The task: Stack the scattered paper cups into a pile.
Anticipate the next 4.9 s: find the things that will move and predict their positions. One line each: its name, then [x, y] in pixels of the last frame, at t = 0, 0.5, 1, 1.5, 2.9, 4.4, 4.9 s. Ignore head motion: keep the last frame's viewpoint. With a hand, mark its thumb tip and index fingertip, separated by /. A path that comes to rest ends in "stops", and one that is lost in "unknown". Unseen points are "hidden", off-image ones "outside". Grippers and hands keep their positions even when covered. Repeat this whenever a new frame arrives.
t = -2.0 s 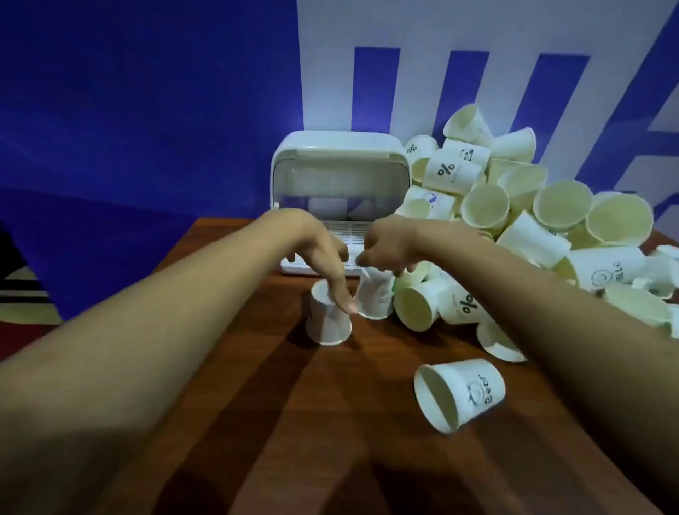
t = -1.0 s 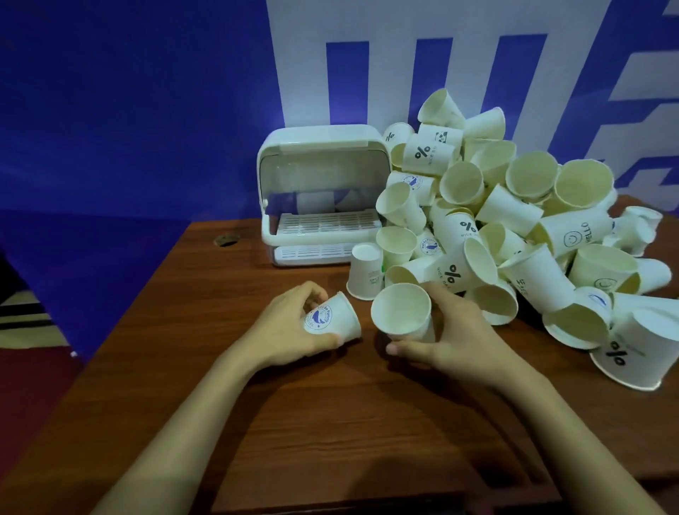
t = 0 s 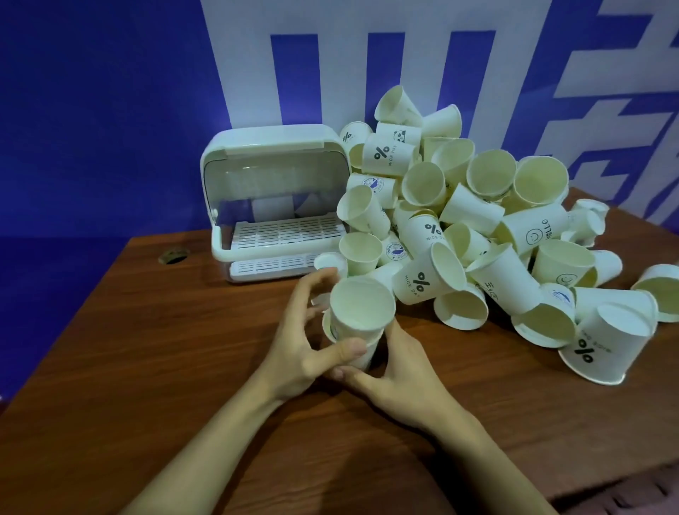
white paper cup with bear print: [355, 350] [352, 339] [354, 337] [351, 338] [333, 327] [355, 334] [352, 335]
white paper cup with percent sign: [429, 276] [429, 276] [360, 279] [353, 297] [331, 286] hidden hidden
white paper cup: [386, 278] [386, 278] hidden hidden [370, 299] [357, 292] [352, 295]
left hand: [360, 340]/[336, 275] [361, 340]/[336, 290] [363, 340]/[339, 295] [364, 341]/[335, 285] [350, 322]/[324, 288] [358, 340]/[346, 303] [320, 302]/[289, 281]
right hand: [333, 368]/[356, 305] [425, 289]/[455, 262] [391, 272]/[389, 273] [357, 307]/[364, 270] [386, 321]/[365, 279] [359, 303]/[363, 258] [354, 302]/[342, 280]

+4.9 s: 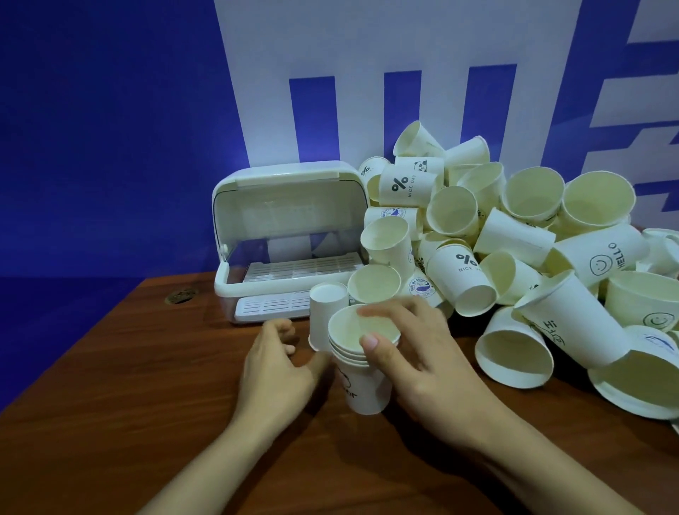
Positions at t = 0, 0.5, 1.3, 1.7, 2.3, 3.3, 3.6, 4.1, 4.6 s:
white paper cup with bear print: [365, 388] [358, 396] [353, 400] [355, 400] [363, 387] [355, 395] [353, 395] [356, 390] [339, 372]
white paper cup with small green print: [327, 313] [314, 304] [288, 288] [346, 296] [359, 328] hidden hidden hidden hidden
white paper cup with green globe: [388, 244] [388, 244] hidden hidden [312, 333] [321, 274] [323, 271] [353, 317] [334, 310]
left hand: [330, 347]/[294, 321] [333, 330]/[306, 304] [302, 287]/[276, 215] [358, 312]/[327, 261] [338, 373]/[301, 292] [314, 284]/[297, 237] [326, 275]/[296, 238] [354, 337]/[340, 302] [350, 343]/[327, 298]
right hand: [366, 339]/[353, 314] [330, 392]/[365, 287] [326, 386]/[366, 273] [332, 383]/[387, 262] [344, 372]/[363, 303] [329, 378]/[378, 274] [328, 378]/[377, 272] [340, 373]/[363, 293] [402, 330]/[400, 293]

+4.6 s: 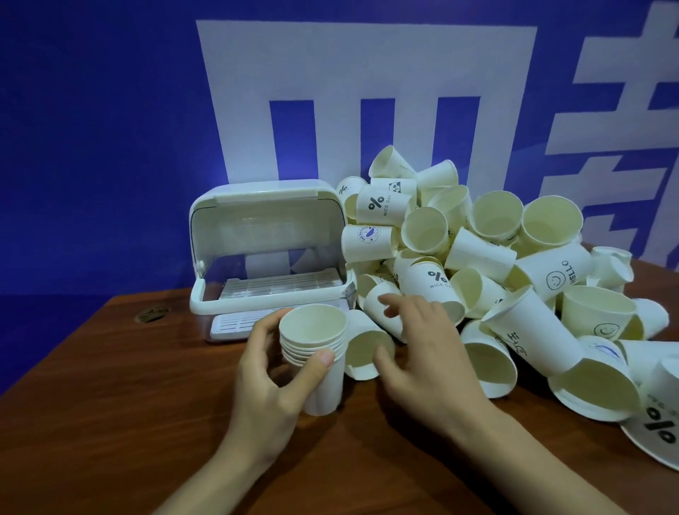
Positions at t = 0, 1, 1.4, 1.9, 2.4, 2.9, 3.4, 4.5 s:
white paper cup with bear print: [318, 387] [340, 389] [357, 398] [354, 385] [356, 384] [355, 384] [354, 384] [362, 387]
white paper cup with green globe: [313, 325] [341, 322] hidden hidden hidden hidden hidden hidden
white paper cup with dark print: [366, 345] [411, 296] [359, 315] [352, 316] [354, 316] [354, 315] [349, 314] hidden
white paper cup with black lettering: [533, 331] [533, 331] [533, 331] [533, 331] [480, 342] [429, 353] [417, 336] [362, 311]
left hand: [329, 357]/[307, 313] [353, 378]/[324, 319] [367, 394]/[343, 332] [365, 390]/[340, 330] [364, 389]/[341, 326] [364, 390]/[341, 325] [364, 390]/[341, 328] [368, 390]/[344, 330]
right hand: [379, 344]/[377, 307] [395, 308]/[435, 247] [346, 344]/[370, 280] [395, 323]/[405, 293] [477, 336]/[479, 322] [454, 321]/[467, 334] [409, 345]/[427, 310] [404, 328]/[435, 266]

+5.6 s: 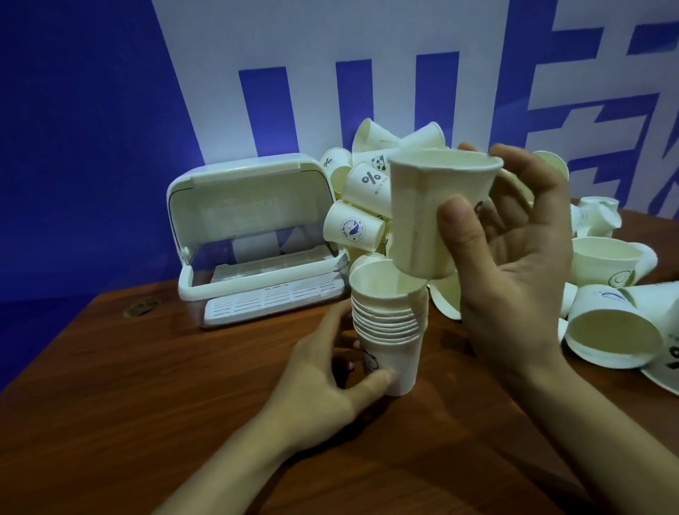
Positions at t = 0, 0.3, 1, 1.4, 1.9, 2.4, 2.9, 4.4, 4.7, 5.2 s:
white paper cup with bear print: [390, 366] [393, 368] [361, 353] [341, 347] [346, 347] [368, 351] [367, 349] [360, 347] [363, 347] [367, 340]
white paper cup with percent sign: [437, 212] [383, 250] [354, 276] [332, 270] [336, 271] hidden hidden hidden hidden hidden
white paper cup with blue logo: hidden hidden hidden [385, 287] [415, 231] [352, 250] [356, 269] [350, 268] hidden hidden
white paper cup with rabbit drawing: hidden [533, 324] [533, 324] [533, 324] [533, 324] [533, 324] [533, 324] [418, 253] [346, 214] [361, 249]
left hand: [387, 369]/[368, 300] [393, 374]/[372, 309] [374, 332]/[342, 293] [358, 326]/[321, 297] [361, 333]/[326, 293] [378, 350]/[347, 304] [374, 342]/[346, 300] [369, 339]/[337, 299] [368, 341]/[342, 304] [383, 341]/[347, 290]
right hand: [441, 201]/[483, 160] [385, 252]/[432, 182] [369, 278]/[381, 255] [370, 297]/[388, 267] [395, 247]/[434, 220] [351, 279]/[385, 207] [370, 268]/[358, 252] [382, 243]/[394, 200] [335, 166]/[362, 141] [338, 234]/[349, 232]

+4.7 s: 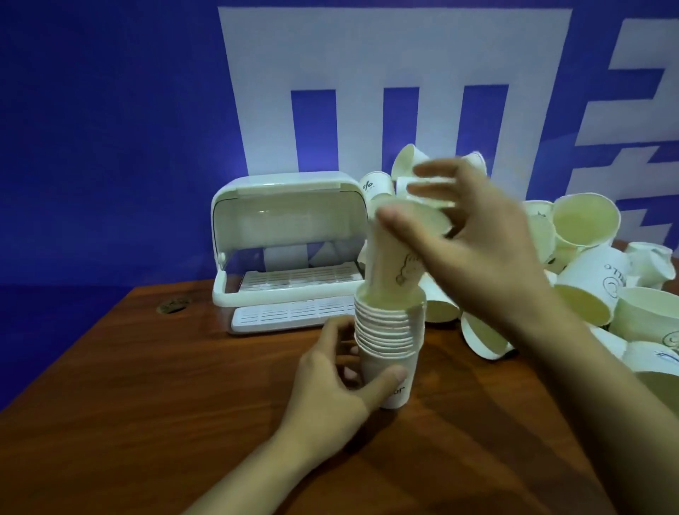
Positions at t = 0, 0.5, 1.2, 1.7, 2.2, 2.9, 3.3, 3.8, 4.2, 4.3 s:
white paper cup with rabbit drawing: [401, 255] [405, 284] [392, 290] [394, 289] [392, 289] hidden hidden hidden hidden hidden
white paper cup with panda print: [522, 285] [522, 285] [481, 262] [461, 251] [432, 231] [381, 285] [377, 282] [377, 282] hidden hidden
white paper cup with blue logo: [394, 256] [394, 256] [394, 256] [394, 256] hidden hidden hidden [438, 216] [392, 244] [381, 266]
left hand: [396, 372]/[372, 330] [413, 376]/[379, 317] [399, 374]/[373, 315] [402, 374]/[373, 313] [400, 375]/[374, 318] [395, 373]/[370, 322] [399, 370]/[371, 324] stops
right hand: [387, 200]/[413, 176] [380, 265]/[387, 260] [460, 285]/[463, 254] [473, 283]/[486, 237] [441, 218]/[464, 215] [386, 274]/[378, 270] [421, 301]/[394, 239] [473, 206]/[467, 199] [418, 234]/[411, 230] [391, 271]/[387, 260]

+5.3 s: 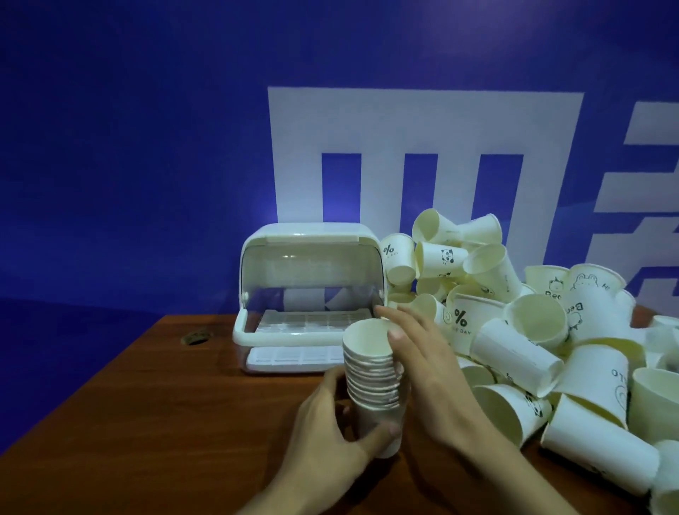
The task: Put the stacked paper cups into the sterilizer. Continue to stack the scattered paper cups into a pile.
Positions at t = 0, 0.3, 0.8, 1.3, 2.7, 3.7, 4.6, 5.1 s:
white paper cup with bear print: [377, 419] [301, 289] [299, 304] [280, 295] [281, 304] stops
white paper cup with blue logo: [372, 339] [325, 260] hidden hidden hidden hidden hidden hidden
white paper cup with bear print: hidden hidden hidden hidden [439, 368] [356, 417] [352, 426] [351, 427]
white paper cup: hidden hidden hidden hidden hidden [447, 344] [355, 382] [353, 384]
white paper cup: hidden hidden hidden hidden hidden [489, 446] [459, 423] [443, 411]
left hand: [395, 427]/[365, 370] [316, 310]/[292, 273] [319, 310]/[284, 301] [302, 303]/[266, 300] [434, 411]/[418, 383] [382, 459]/[352, 385] [374, 444]/[348, 379] [372, 449]/[352, 386]
right hand: [399, 329]/[373, 310] [431, 312]/[403, 303] [399, 330]/[387, 338] [370, 349]/[367, 360] [414, 359]/[445, 333] [444, 350]/[448, 343] [374, 362]/[380, 353] [455, 403]/[426, 358]

